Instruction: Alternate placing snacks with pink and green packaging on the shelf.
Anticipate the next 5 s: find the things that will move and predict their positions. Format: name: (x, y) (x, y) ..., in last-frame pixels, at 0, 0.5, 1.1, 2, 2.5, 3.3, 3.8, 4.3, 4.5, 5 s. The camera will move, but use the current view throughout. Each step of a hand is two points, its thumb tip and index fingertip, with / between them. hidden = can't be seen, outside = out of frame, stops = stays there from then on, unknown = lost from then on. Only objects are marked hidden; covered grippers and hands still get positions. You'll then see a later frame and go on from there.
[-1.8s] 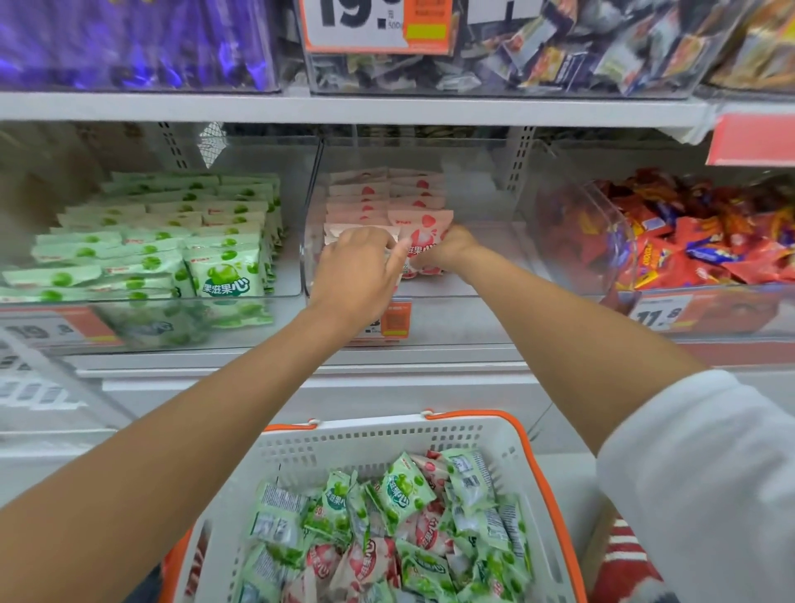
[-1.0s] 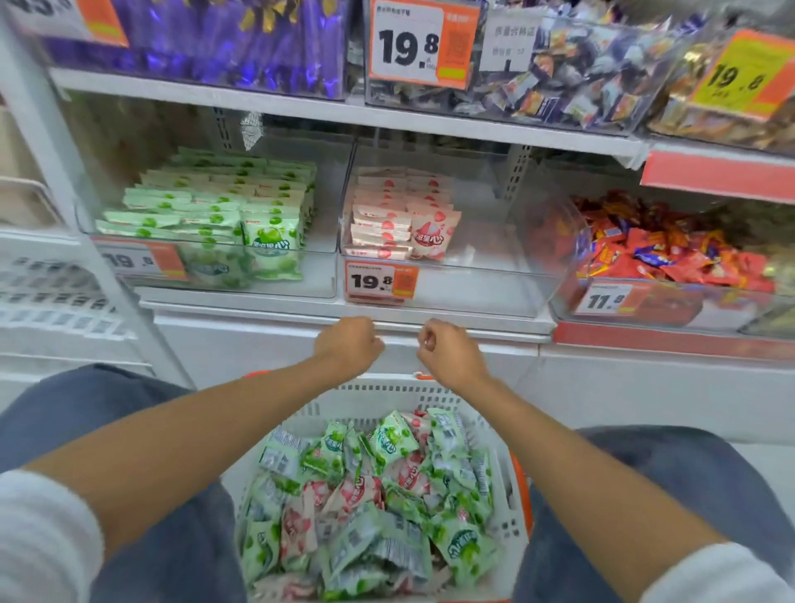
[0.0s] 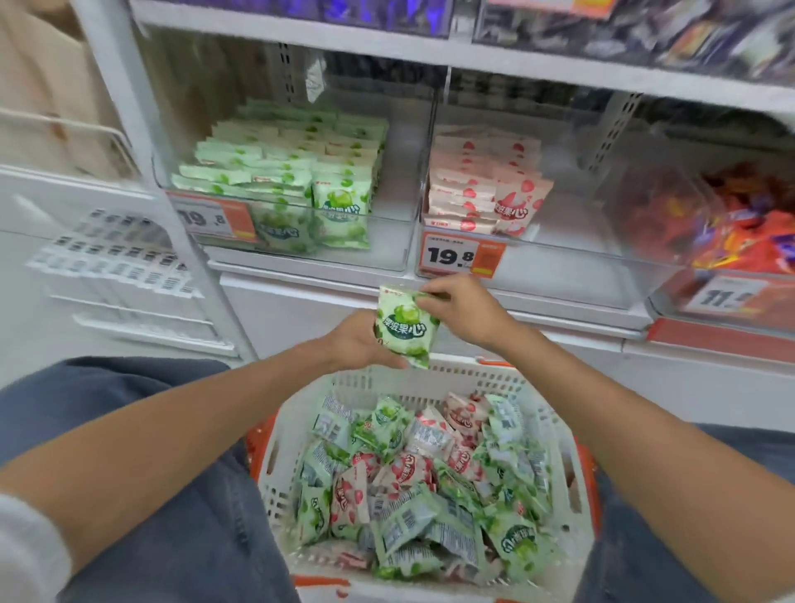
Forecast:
green snack packet: (405, 326) (355, 165) (344, 227) (339, 220) stops
green snack packet: (389, 420) (389, 420) (389, 420) (389, 420) (389, 420) (389, 420) (389, 420) (389, 420) (383, 421) (369, 243)
left hand: (405, 369)/(408, 339) (282, 186)/(291, 159) (283, 181)/(294, 182) (282, 181)/(293, 182) (285, 181)/(295, 180) (334, 258)/(333, 267) (346, 402)/(345, 408) (351, 411)/(354, 397) (361, 418)/(358, 384) (381, 285)/(370, 252)
right hand: (418, 301)/(422, 316) (373, 143)/(372, 159) (340, 223)/(376, 207) (336, 213)/(360, 214) (342, 207)/(378, 201) (377, 248)/(373, 250) (408, 438)/(376, 403) (437, 455)/(409, 436) (402, 418)/(394, 415) (381, 228)/(392, 248)

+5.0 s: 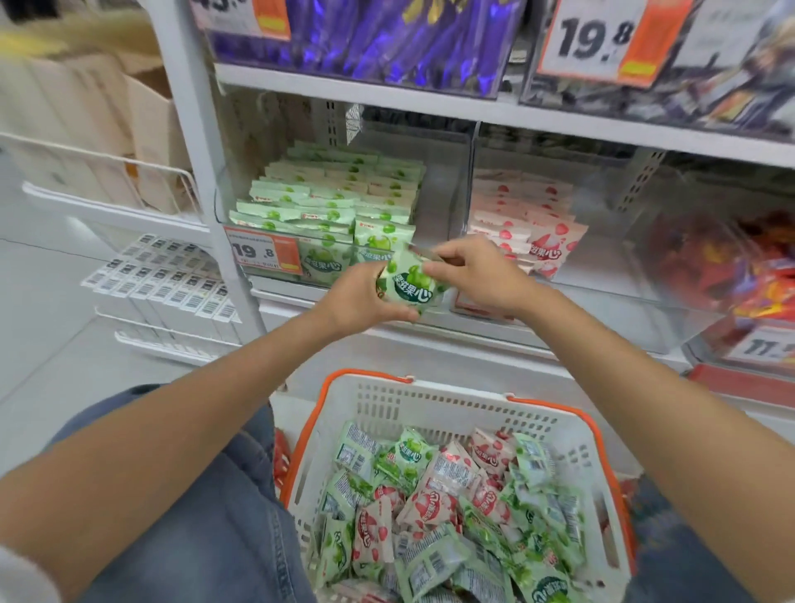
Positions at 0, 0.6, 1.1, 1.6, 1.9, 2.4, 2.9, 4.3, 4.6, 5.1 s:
green snack packet: (410, 280) (376, 262) (380, 260) (383, 261) (383, 261) (383, 261) (383, 261) hidden hidden hidden
green snack packet: (407, 455) (407, 455) (407, 455) (407, 455) (407, 455) (407, 455) (391, 419) (377, 262) stops
left hand: (421, 322)/(411, 289) (371, 232)/(374, 228) (366, 217)/(372, 218) (375, 241)/(376, 247) (376, 403)/(372, 413) (365, 435)/(363, 448) (388, 436)/(375, 390) (367, 227)/(368, 227) (375, 216)/(372, 222) (373, 248)/(367, 249)
right hand: (424, 267)/(435, 288) (370, 236)/(391, 249) (395, 231)/(403, 239) (413, 238)/(407, 238) (435, 408)/(433, 417) (419, 457)/(431, 434) (405, 425)/(406, 422) (374, 256)/(376, 248) (383, 215)/(390, 218) (394, 238)/(393, 237)

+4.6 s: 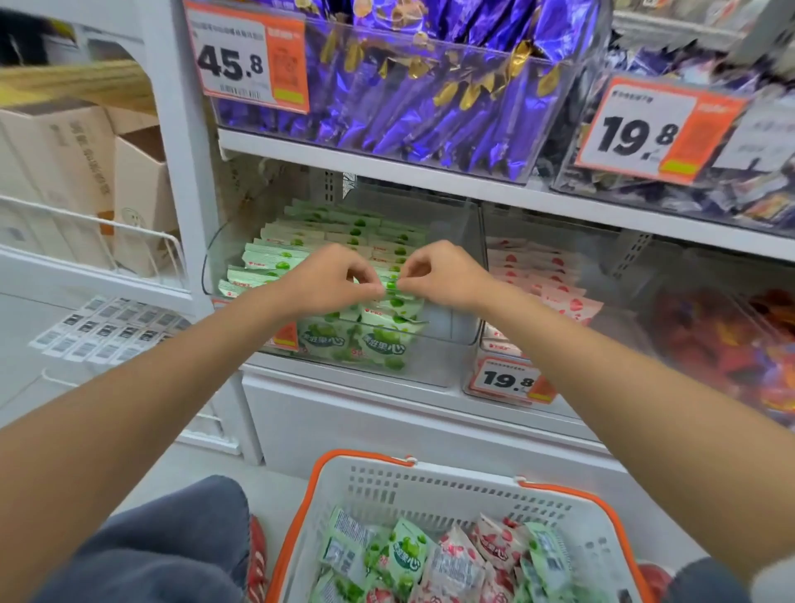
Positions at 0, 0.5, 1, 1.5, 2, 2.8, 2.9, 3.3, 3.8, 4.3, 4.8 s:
green snack packet: (405, 556) (405, 556) (405, 556) (405, 556) (405, 556) (405, 556) (405, 556) (405, 556) (425, 484) (448, 302) (449, 219)
left hand: (385, 290)/(381, 296) (380, 322)/(372, 322) (371, 307)/(371, 315) (370, 295)/(369, 281) (365, 295)/(370, 269) (376, 528)/(372, 539) (372, 543)/(370, 556) (357, 561)/(356, 571) (428, 534)/(418, 489) (379, 330)/(390, 289) (407, 231)/(396, 225)
right hand: (394, 289)/(400, 291) (403, 310)/(401, 309) (388, 329)/(402, 327) (392, 280)/(390, 308) (391, 269)/(371, 302) (465, 564)/(458, 571) (458, 574)/(447, 572) (428, 563)/(424, 541) (447, 492)/(452, 481) (460, 323)/(476, 320) (459, 224)/(464, 196)

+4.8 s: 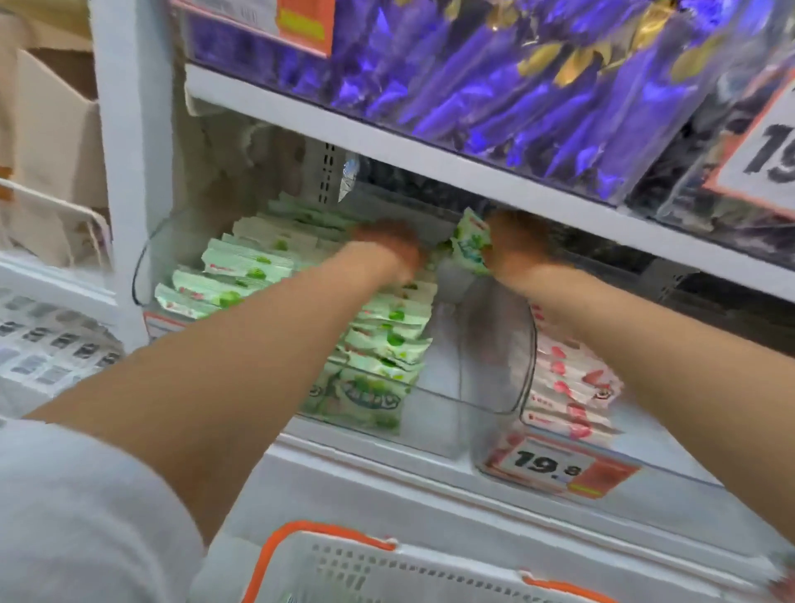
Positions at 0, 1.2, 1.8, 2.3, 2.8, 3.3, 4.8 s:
green snack packet: (471, 241) (457, 261) (455, 288) (454, 289) (454, 283) stops
left hand: (420, 249)/(404, 240) (417, 254)/(399, 233) (417, 255)/(398, 234) (416, 255)/(398, 234) (418, 256)/(397, 234) (417, 255)/(397, 232) outside
right hand: (485, 248)/(492, 216) (476, 265)/(468, 253) (442, 295)/(453, 261) (436, 274)/(464, 263) (472, 267)/(473, 262) (470, 250)/(473, 252) outside

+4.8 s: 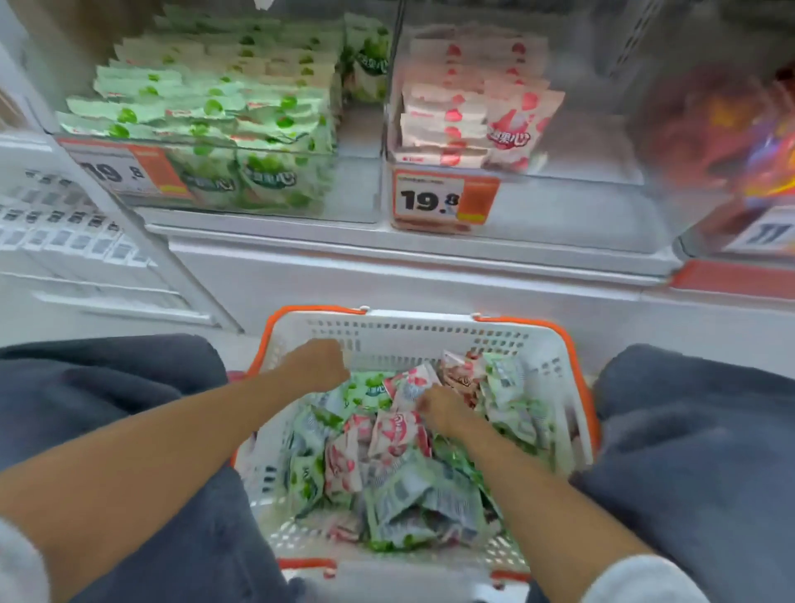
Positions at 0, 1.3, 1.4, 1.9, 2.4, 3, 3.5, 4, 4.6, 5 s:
pink snack packet: (397, 436) (581, 121) (585, 102) (507, 147) (506, 146) (516, 142) (516, 142) (516, 142) (516, 142) hidden
pink snack packet: (462, 374) (462, 374) (462, 374) (462, 374) (462, 374) (462, 374) (462, 374) (447, 354) (595, 62) (511, 147)
left hand: (338, 371)/(334, 378) (610, 40)/(564, 108) (593, 18)/(549, 70) (485, 108)/(492, 97) (492, 99)/(490, 92) (503, 110)/(497, 116) (365, 360)/(358, 367) (402, 360)/(399, 328) (483, 131)/(505, 80) (451, 121)/(470, 100)
right hand: (431, 416)/(422, 419) (585, 118)/(574, 131) (588, 96)/(585, 98) (508, 142)/(533, 136) (499, 150)/(523, 138) (548, 143)/(546, 138) (475, 379)/(467, 377) (475, 344)/(461, 348) (626, 1)/(605, 12) (536, 130)/(528, 148)

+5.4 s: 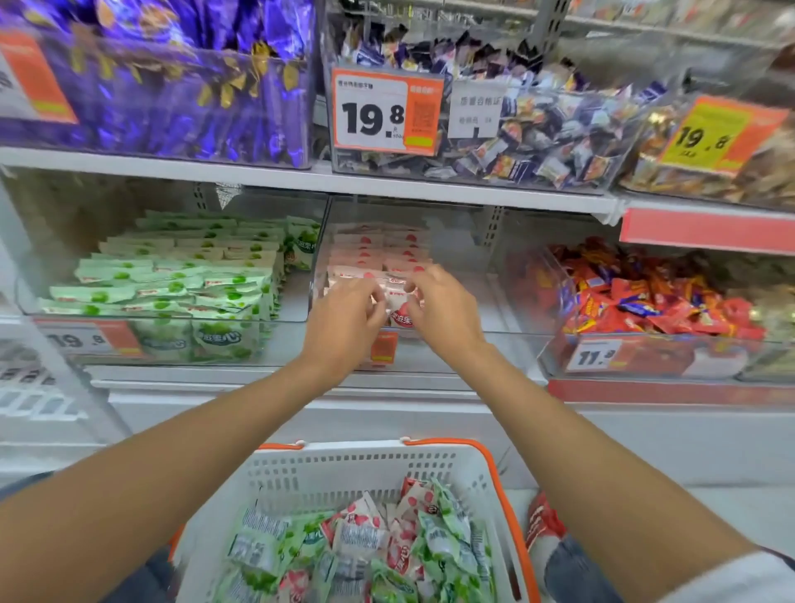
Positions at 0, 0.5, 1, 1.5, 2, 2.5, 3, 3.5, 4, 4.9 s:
pink snack packet: (358, 528) (358, 528) (349, 531) (370, 441) (408, 295) (430, 295) (412, 309) stops
left hand: (379, 302)/(381, 311) (303, 499)/(303, 517) (300, 519)/(309, 507) (378, 451)/(365, 459) (400, 318)/(394, 282) (422, 297)/(416, 283) (401, 305)/(399, 290) (390, 288)/(394, 288) (379, 290)/(374, 285) (295, 511)/(291, 527)
right hand: (414, 298)/(408, 291) (402, 523)/(395, 529) (368, 522)/(361, 514) (377, 411)/(379, 418) (445, 306)/(449, 265) (432, 321)/(438, 312) (412, 332)/(423, 315) (411, 326)/(428, 317) (393, 308)/(417, 303) (410, 529)/(402, 531)

